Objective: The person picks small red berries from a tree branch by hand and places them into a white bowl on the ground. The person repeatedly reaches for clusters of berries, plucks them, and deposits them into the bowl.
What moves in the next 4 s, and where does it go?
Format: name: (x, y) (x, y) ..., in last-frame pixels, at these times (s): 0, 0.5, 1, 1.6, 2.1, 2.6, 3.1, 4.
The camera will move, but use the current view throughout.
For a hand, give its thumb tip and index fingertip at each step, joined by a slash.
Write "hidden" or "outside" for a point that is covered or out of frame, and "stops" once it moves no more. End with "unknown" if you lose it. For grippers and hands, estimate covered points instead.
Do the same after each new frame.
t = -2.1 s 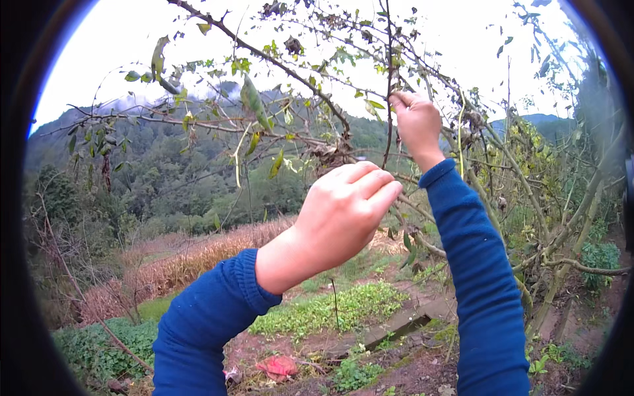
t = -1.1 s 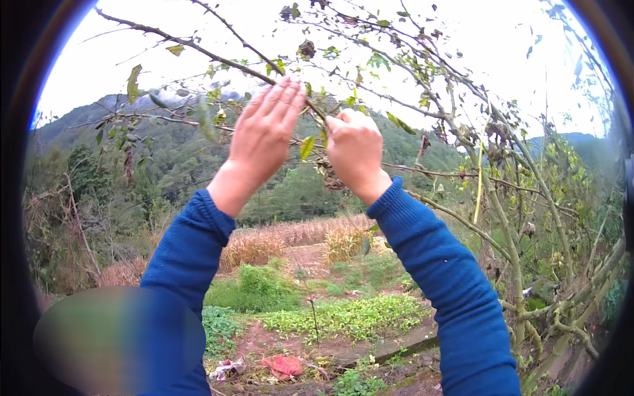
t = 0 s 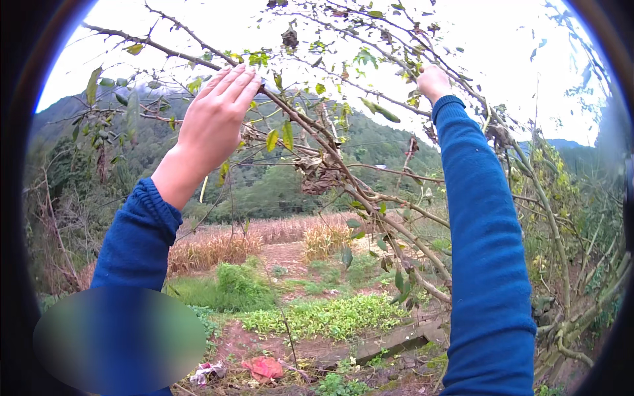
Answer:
long green branch bearing red berries: (391, 51) (391, 51) (372, 43) (376, 39) (361, 17) outside outside outside
long brown thorny branch: (223, 68) (218, 70) (202, 80) (204, 80) (192, 104) (173, 135) (169, 142) (166, 154)
thin dark thorny branch: (203, 45) (200, 47) (180, 52) (183, 51) (159, 71) (132, 104) (123, 105) (120, 121)
left hand: (232, 103)/(255, 75) (229, 105)/(254, 77) (223, 118)/(249, 89) (225, 119)/(247, 89) (222, 137)/(238, 107) (223, 165)/(228, 132) (227, 169)/(230, 135) (228, 181)/(228, 147)
right hand: (423, 74)/(423, 72) (421, 82)/(421, 80) (410, 81)/(413, 79) (407, 70)/(408, 69) (404, 58)/(410, 58) (394, 46)/(394, 43) (378, 44)/(382, 39) (382, 46)/(386, 44)

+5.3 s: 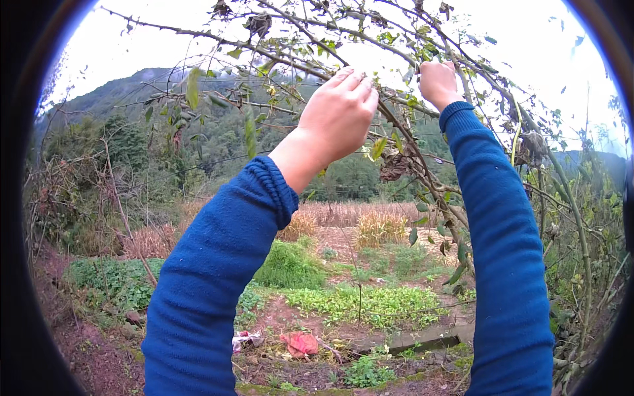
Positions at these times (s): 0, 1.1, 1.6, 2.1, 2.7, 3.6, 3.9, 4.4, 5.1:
long green branch bearing red berries: (381, 46) (403, 34) (387, 19) (375, 25) (375, 40) (372, 42) (371, 48) (360, 54) (363, 48)
thin dark thorny branch: (312, 38) (438, 66) stops
left hand: (365, 110)/(371, 92) (508, 368)/(516, 368) (401, 379)/(393, 379) (241, 126)/(251, 110) (316, 86)/(323, 66) (334, 57)/(353, 33) (322, 52)/(328, 24) (312, 58)/(327, 40) (326, 49)/(336, 37)
right hand: (426, 74)/(423, 78) (449, 64)/(448, 60) (448, 62)/(448, 60) (440, 66)/(439, 65) (430, 71)/(428, 71) (420, 73)/(420, 74) (415, 75)/(415, 76) (409, 83)/(411, 81) (484, 72)/(478, 65)

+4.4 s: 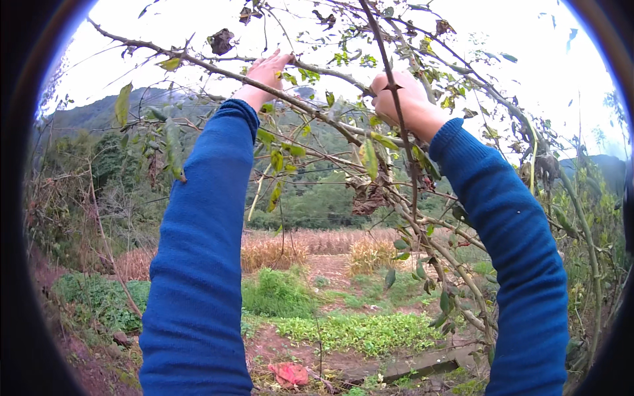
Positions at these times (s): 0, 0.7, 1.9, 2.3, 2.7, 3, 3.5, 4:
long green branch bearing red berries: (322, 70) (329, 64) (325, 81) (300, 87) (298, 84) (297, 82) (263, 89) (257, 84)
left hand: (273, 80)/(290, 58) (289, 68)/(300, 54) (294, 94)/(293, 87) (302, 95)/(302, 90) (301, 90)/(300, 92) (295, 110)/(300, 82) (184, 127)/(190, 114) (182, 108)/(189, 104)
right hand: (376, 99)/(379, 97) (466, 75)/(459, 68) (306, 96)/(307, 85) (311, 85)/(299, 80) (310, 85)/(303, 78) (309, 86)/(306, 73) (294, 100)/(297, 80) (301, 99)/(298, 82)

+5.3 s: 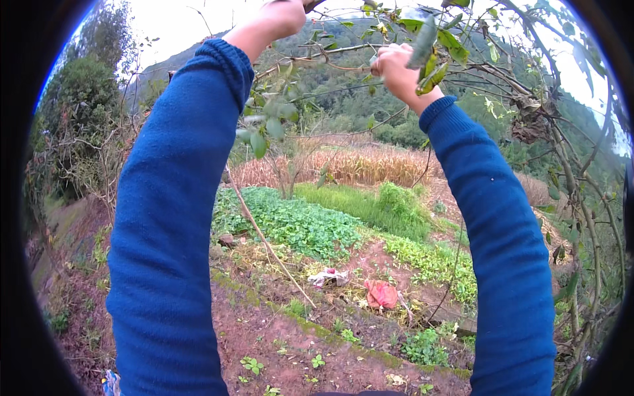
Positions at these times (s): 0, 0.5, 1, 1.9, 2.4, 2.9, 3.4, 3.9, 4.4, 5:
long green branch bearing red berries: (322, 2) hidden hidden (304, 99) (342, 99) (334, 118) (306, 132) (319, 137) (316, 116) (317, 80)
left hand: (305, 20)/(307, 14) (286, 16)/(291, 19) (303, 44)/(304, 43) (353, 81)/(347, 81) (390, 120)/(365, 85) (186, 209)/(187, 203) (236, 169)/(240, 157) (248, 166)/(254, 166) (230, 183)/(231, 182) (221, 185)/(223, 186)
right hand: (378, 66)/(376, 72) (369, 99)/(371, 104) (380, 107)/(380, 110) (378, 46)/(369, 48) (408, 53)/(400, 55) (428, 58)/(421, 60) (446, 63)/(435, 59) (446, 70)/(437, 67) (440, 40)/(434, 44) (438, 28)/(427, 37)

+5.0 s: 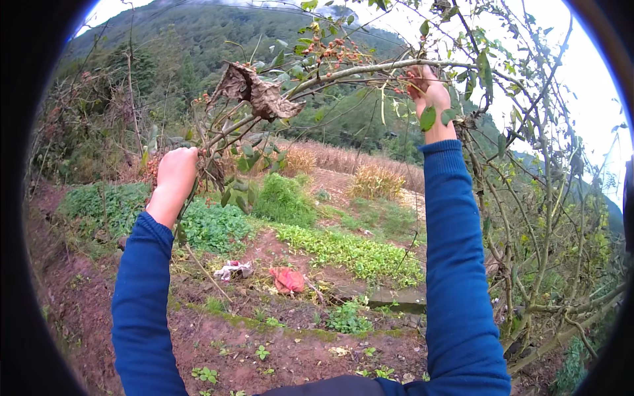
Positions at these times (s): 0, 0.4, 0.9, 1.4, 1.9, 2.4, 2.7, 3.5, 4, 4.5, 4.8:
long green branch bearing red berries: (342, 74) (348, 83) (342, 98) (342, 98) (343, 96) (350, 95) (351, 93) (352, 96) (349, 98) (353, 105) (350, 108)
small bunch of red berries: hidden hidden (406, 60) (412, 66) (415, 69) (398, 151) (392, 113) (400, 116) (375, 149) (371, 115) hidden
left hand: (190, 158)/(191, 159) (196, 177)/(196, 178) (209, 187)/(209, 186) (211, 185)/(211, 185) (211, 187)/(212, 186) (212, 187)/(212, 186) (208, 188)/(209, 186) (217, 185)/(214, 186) (213, 192)/(214, 189) (217, 200)/(217, 196) (217, 201)/(218, 199)
right hand: (425, 67)/(413, 68) (448, 77)/(449, 77) (391, 45)/(419, 63) (414, 48)/(412, 61) (417, 60)/(411, 64) (398, 141)/(395, 143) (400, 101)/(390, 103) (392, 105)/(392, 104) (378, 137)/(377, 139) (373, 101)/(369, 99) (375, 98)/(375, 100)

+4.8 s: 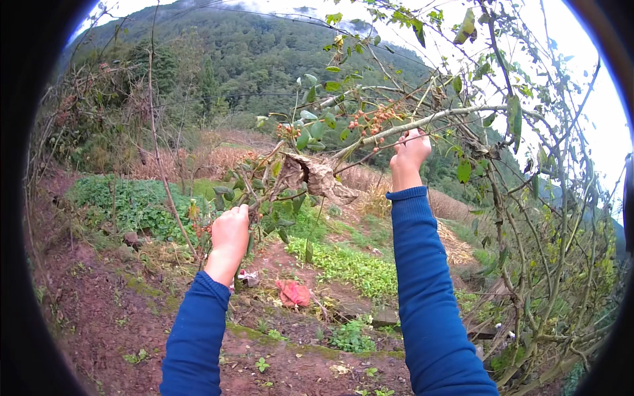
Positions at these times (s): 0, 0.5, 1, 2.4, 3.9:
small bunch of red berries: hidden hidden hidden (418, 167) (400, 139)
right hand: (412, 125)/(412, 126) (411, 115)/(410, 122) (405, 111)/(397, 115) (419, 158)/(420, 166) (410, 116)/(406, 116)

